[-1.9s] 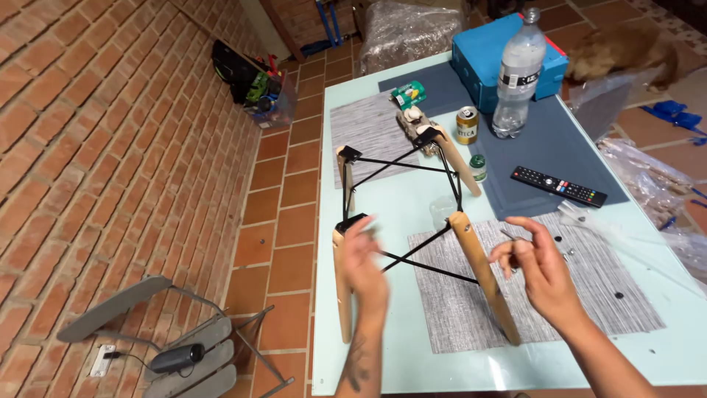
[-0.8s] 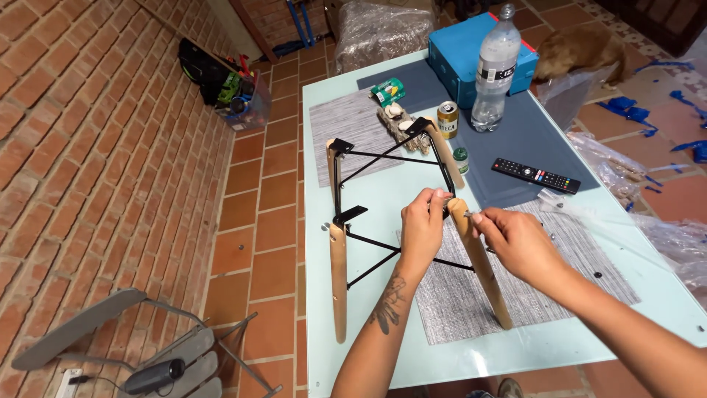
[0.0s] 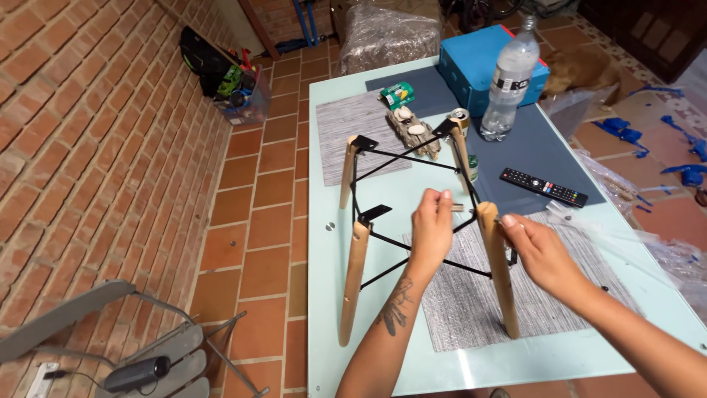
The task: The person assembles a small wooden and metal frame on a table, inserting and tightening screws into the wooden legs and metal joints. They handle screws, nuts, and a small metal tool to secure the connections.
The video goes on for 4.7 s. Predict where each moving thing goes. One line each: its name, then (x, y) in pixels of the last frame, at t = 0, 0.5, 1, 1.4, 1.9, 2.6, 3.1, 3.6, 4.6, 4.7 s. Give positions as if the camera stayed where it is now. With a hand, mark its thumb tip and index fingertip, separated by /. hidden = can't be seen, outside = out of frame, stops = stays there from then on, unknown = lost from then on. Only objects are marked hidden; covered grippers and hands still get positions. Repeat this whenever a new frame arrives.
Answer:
silver Allen key: (500, 220) (501, 220) (519, 231) stops
left hand: (447, 193)/(450, 204) (463, 185)/(462, 215) (465, 188)/(467, 212) (473, 193)/(462, 205) (461, 185)/(458, 216) (484, 186)/(448, 212) (476, 178)/(459, 212) (480, 178)/(458, 212) (477, 183)/(458, 215) (476, 183)/(457, 216)
right hand: (508, 221)/(505, 240) (509, 216)/(500, 220) (499, 218)/(496, 241) (497, 217)/(491, 236) (498, 216)/(491, 236) (496, 213)/(487, 231) (497, 213)/(486, 233) (494, 210)/(491, 238) stops

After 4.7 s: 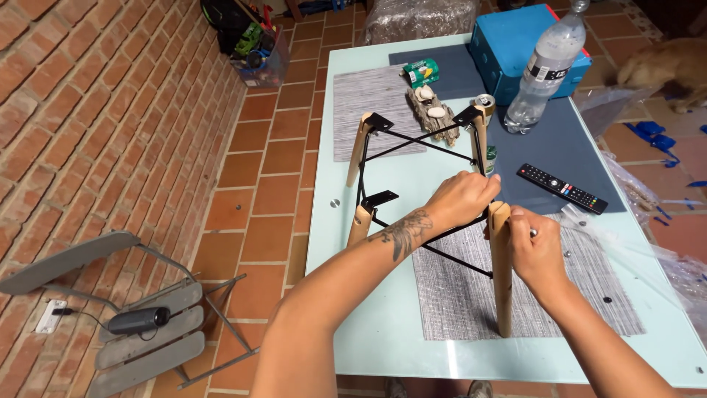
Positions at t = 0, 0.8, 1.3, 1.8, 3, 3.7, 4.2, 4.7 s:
wooden-legged chair base with black metal braces: (426, 205) (424, 204) (423, 201) (422, 208) (416, 209) (413, 208) stops
silver Allen key: (532, 232) (529, 231) (529, 228) (525, 231) (519, 232) (507, 222) stops
left hand: (498, 176)/(472, 209) (482, 180)/(472, 198) (468, 209)/(460, 208) (481, 217)/(471, 198) (469, 196)/(466, 217) stops
right hand: (510, 207)/(503, 239) (515, 211)/(510, 239) (514, 211)/(510, 238) (509, 210)/(499, 236) (498, 229)/(493, 247) (508, 228)/(536, 237) (509, 239)/(535, 245) (516, 228)/(505, 197)

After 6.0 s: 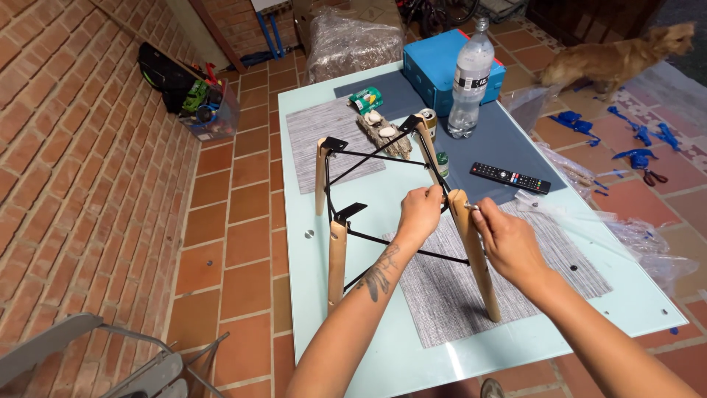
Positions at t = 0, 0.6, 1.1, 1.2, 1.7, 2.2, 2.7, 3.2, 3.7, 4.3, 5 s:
right hand: (476, 216)/(477, 218) (478, 208)/(486, 215) (484, 204)/(489, 212) (481, 202)/(488, 208) (489, 189)/(486, 194) (491, 193)/(496, 208) (474, 210)/(496, 211) (474, 205)/(491, 218) (480, 198)/(486, 218) (466, 199)/(483, 212) (467, 198)/(476, 209)

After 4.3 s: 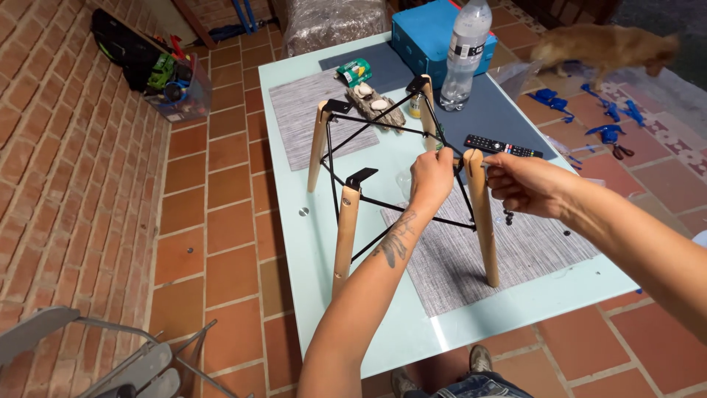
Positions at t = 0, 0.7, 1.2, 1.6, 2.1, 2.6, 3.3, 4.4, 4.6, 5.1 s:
silver Allen key: (488, 166) (488, 159) (490, 160) (490, 153) (493, 155) (501, 139) stops
small metal socket wrench: (456, 163) (457, 158) hidden hidden hidden hidden (458, 147) (462, 152) stops
left hand: (447, 154)/(453, 172) (449, 151)/(456, 170) (453, 147)/(460, 167) (453, 144)/(459, 162) (452, 142)/(458, 160) (454, 143)/(459, 161) (450, 140)/(460, 144) (453, 142)/(443, 160) (457, 124)/(454, 150) (452, 130)/(451, 156)
right hand: (482, 161)/(500, 172) (483, 159)/(494, 170) (485, 147)/(498, 164) (491, 150)/(490, 166) (496, 147)/(495, 166) (495, 147)/(493, 159) (494, 142)/(490, 149) (492, 142)/(488, 150) stops

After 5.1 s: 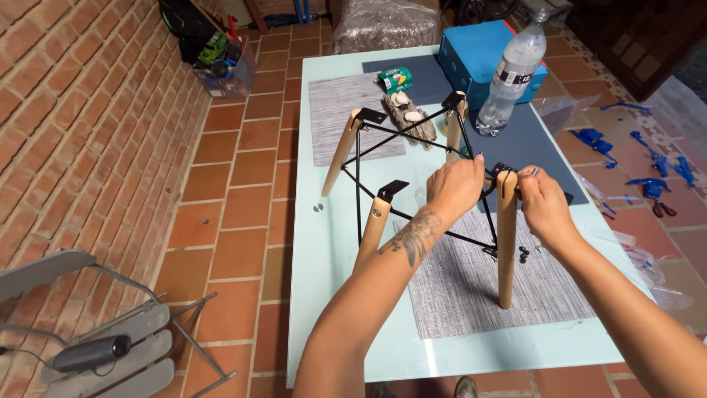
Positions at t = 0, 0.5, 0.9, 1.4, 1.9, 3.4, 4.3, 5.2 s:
wooden-legged chair base with black metal braces: (432, 191) (432, 194) (432, 196) (428, 200) (435, 198) (430, 199) (425, 198) (417, 191)
silver Allen key: (532, 172) (529, 175) (530, 174) (529, 176) (528, 177) (528, 178) (541, 185) (539, 189)
small metal socket wrench: (487, 182) (482, 183) (484, 184) (479, 168) (492, 178) (482, 186) (424, 137) (483, 189)
left hand: (482, 156)/(476, 182) (484, 157)/(467, 189) (484, 150)/(470, 180) (480, 169)/(466, 182) (469, 188)/(498, 135) (474, 191)/(467, 186) (411, 144)/(402, 154) (472, 193)/(464, 196)
right hand: (523, 176)/(512, 184) (523, 176)/(511, 183) (523, 176)/(512, 184) (522, 176)/(512, 181) (521, 180)/(511, 187) (520, 181)/(508, 189) (535, 189)/(518, 200) (530, 193)/(515, 198)

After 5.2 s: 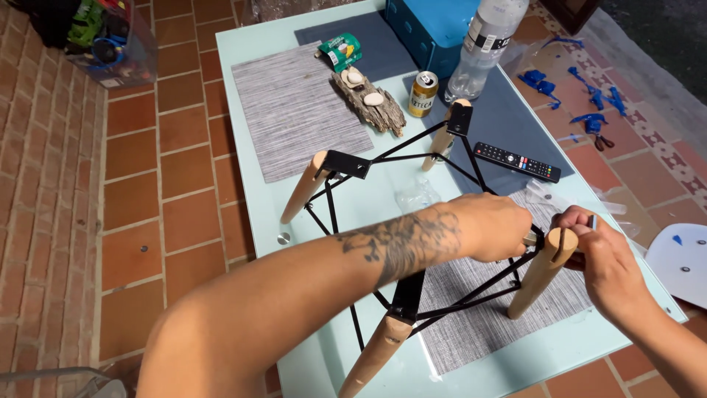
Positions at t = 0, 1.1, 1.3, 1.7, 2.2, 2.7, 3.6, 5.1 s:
wooden-legged chair base with black metal braces: (433, 234) (443, 240) (446, 243) (448, 242) (458, 242) (465, 243) (464, 244) (451, 230)
silver Allen key: (592, 222) (572, 205) (578, 206) (571, 203) (574, 201) (576, 200) (583, 203) (584, 200)
small metal socket wrench: (531, 239) (494, 221) (495, 218) (505, 214) (520, 213) (537, 213) (535, 219) hidden
left hand: (519, 247)/(503, 245) (499, 224)/(498, 230) (496, 218)/(498, 224) (504, 218)/(500, 226) (521, 222)/(521, 214) (531, 189)/(521, 213) (547, 185)/(527, 215) (523, 183)/(507, 207)
right hand: (581, 228)/(559, 232) (562, 210)/(545, 221) (565, 210)/(545, 219) (563, 205)/(542, 213) (569, 204)/(548, 212) (571, 204)/(548, 211) (576, 208)/(552, 216) (575, 207)/(552, 218)

